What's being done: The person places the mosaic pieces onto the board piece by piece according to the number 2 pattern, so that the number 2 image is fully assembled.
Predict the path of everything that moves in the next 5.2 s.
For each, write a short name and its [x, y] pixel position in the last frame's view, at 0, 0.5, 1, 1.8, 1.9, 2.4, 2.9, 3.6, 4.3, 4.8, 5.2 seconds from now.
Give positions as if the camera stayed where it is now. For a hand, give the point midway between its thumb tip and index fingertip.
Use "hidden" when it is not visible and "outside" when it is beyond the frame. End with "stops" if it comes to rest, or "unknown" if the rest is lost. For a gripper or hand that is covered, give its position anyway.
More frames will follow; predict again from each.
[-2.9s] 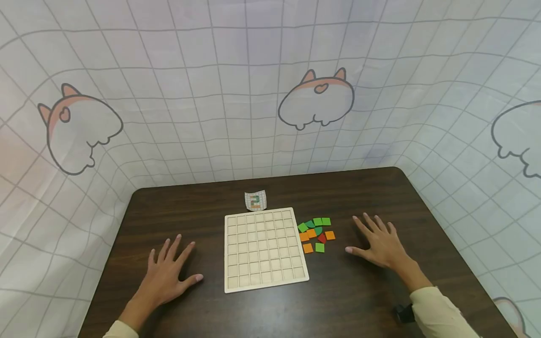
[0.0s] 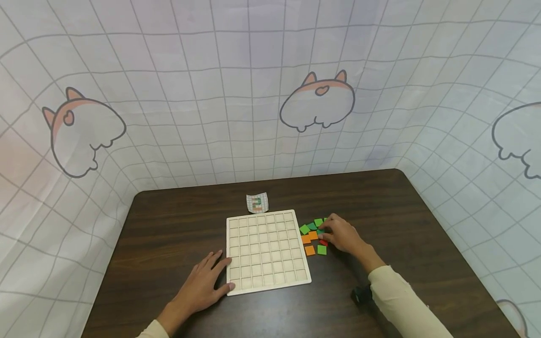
dark green quarter-circle tile: [320, 233] [321, 232] [322, 234] [317, 235] [316, 236] [312, 238] [307, 239] [305, 239] [303, 240] [303, 239] [298, 239]
right hand: [316, 230] [316, 232] [316, 234] [311, 236] [310, 237] [307, 239] [302, 241] [300, 241] [298, 240] [299, 238] [295, 236]

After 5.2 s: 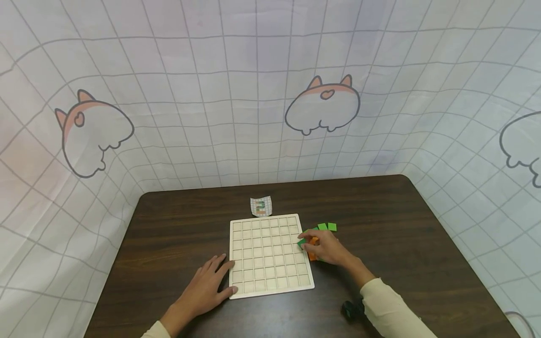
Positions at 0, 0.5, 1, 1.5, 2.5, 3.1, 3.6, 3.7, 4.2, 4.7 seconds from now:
dark green quarter-circle tile: [302, 242] [297, 244] [293, 241] [288, 239] [279, 232] [276, 232] stops
right hand: [298, 240] [295, 240] [290, 235] [286, 232] [278, 227] [274, 227] stops

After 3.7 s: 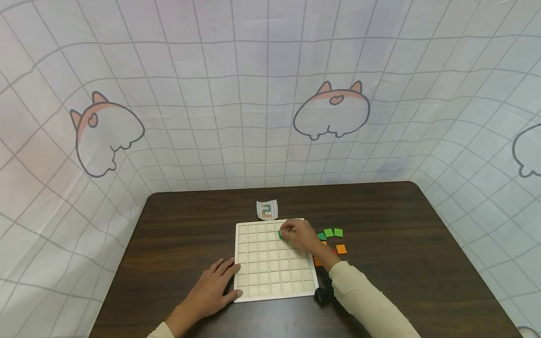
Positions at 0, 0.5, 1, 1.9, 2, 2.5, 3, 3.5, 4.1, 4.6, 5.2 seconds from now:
right hand: [279, 229] [279, 232] [278, 232] [276, 232] [276, 233] [276, 233] [281, 231] [302, 229] [324, 226] [330, 229] [332, 229]

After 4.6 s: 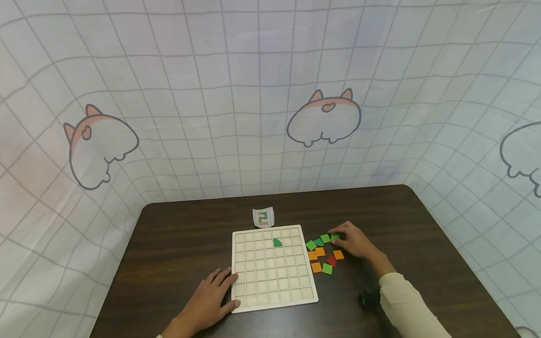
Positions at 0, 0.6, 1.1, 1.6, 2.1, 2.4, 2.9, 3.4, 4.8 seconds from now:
light green square tile: [335, 237] [336, 236] [337, 237] [338, 240] [332, 238] [325, 236] [314, 238] [304, 240] [288, 243]
right hand: [327, 234] [328, 234] [329, 235] [328, 238] [323, 235] [318, 234] [308, 236] [300, 238] [285, 240]

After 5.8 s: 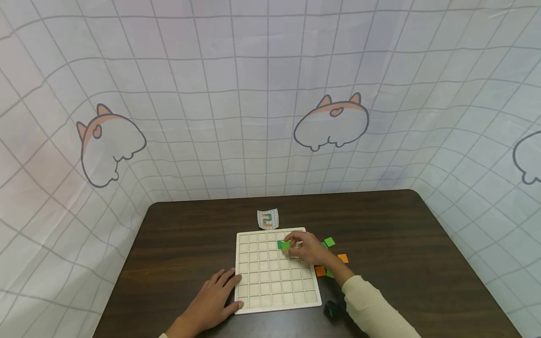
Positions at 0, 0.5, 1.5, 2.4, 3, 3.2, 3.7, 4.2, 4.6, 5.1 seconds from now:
light green square tile: [286, 246] [280, 245] [276, 245] stops
right hand: [283, 244] [278, 243] [273, 243] [271, 242] [270, 243] [270, 243] [270, 243] [269, 243] [272, 242] [288, 241]

